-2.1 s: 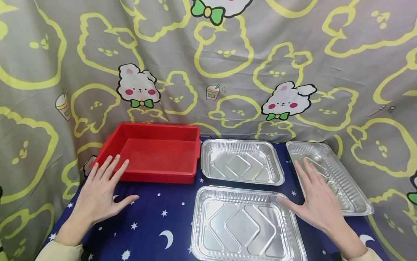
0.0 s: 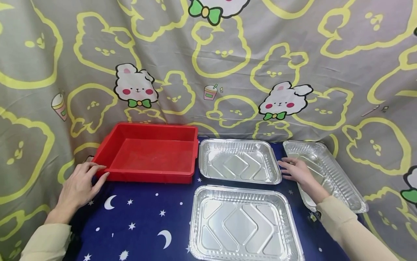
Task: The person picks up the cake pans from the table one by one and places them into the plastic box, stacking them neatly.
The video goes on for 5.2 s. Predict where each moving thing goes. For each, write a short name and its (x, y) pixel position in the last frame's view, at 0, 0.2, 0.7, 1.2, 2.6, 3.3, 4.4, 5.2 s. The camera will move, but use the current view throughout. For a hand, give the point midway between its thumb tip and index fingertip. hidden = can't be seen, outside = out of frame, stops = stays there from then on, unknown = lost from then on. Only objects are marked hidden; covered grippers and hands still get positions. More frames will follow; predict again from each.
silver foil cake pan: (239, 162) (239, 162) (239, 162) (238, 161) (244, 158) (247, 147) (227, 136) (205, 135)
right hand: (282, 161) (280, 162) (277, 165) (276, 166) (286, 164) (289, 152) (271, 140) (248, 140)

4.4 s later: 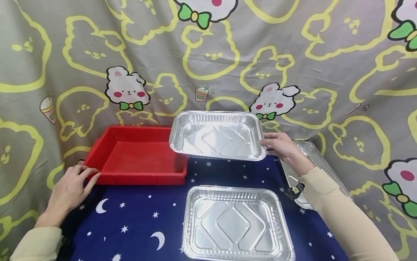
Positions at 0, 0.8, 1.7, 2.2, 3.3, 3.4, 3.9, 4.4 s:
silver foil cake pan: (218, 136) (196, 136) (174, 138) (164, 140) (151, 142) (150, 142) (144, 146) (143, 150)
right hand: (261, 139) (239, 139) (216, 141) (206, 142) (190, 142) (189, 142) (183, 145) (179, 147)

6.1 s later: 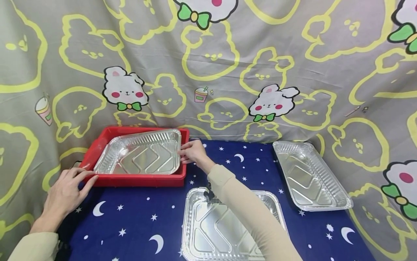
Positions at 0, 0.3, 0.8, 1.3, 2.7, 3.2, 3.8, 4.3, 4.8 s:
right hand: (178, 151) (181, 151) (190, 150) (206, 156) (276, 192) (286, 208) (283, 218) (281, 219) (279, 220)

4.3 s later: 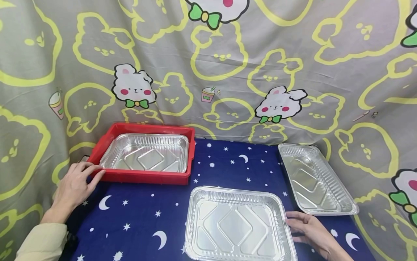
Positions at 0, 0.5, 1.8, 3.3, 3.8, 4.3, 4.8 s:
silver foil cake pan: (239, 225) (239, 225) (238, 226) (235, 212) (228, 200) (217, 188) (209, 177)
right hand: (285, 221) (283, 222) (282, 219) (280, 198) (274, 187) (263, 175) (255, 166)

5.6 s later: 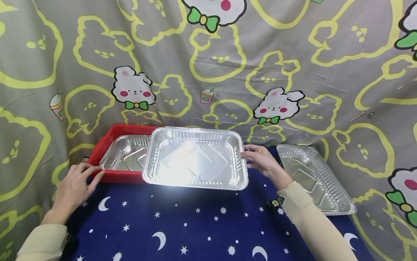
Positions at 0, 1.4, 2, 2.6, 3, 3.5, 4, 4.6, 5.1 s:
silver foil cake pan: (195, 158) (178, 146) (167, 142) (155, 145) (149, 147) (147, 149) (146, 150) stops
right hand: (240, 153) (219, 140) (208, 136) (196, 137) (190, 137) (186, 140) (185, 141) stops

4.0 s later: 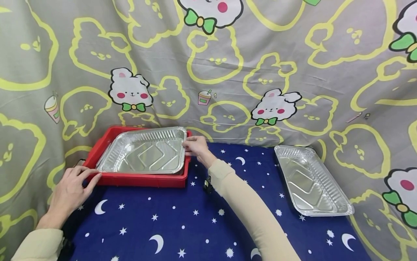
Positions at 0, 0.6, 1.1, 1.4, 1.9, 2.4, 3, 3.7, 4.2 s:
right hand: (183, 143) (181, 144) (181, 144) (182, 144) (183, 145) (190, 143) (203, 147) (221, 154) (244, 164)

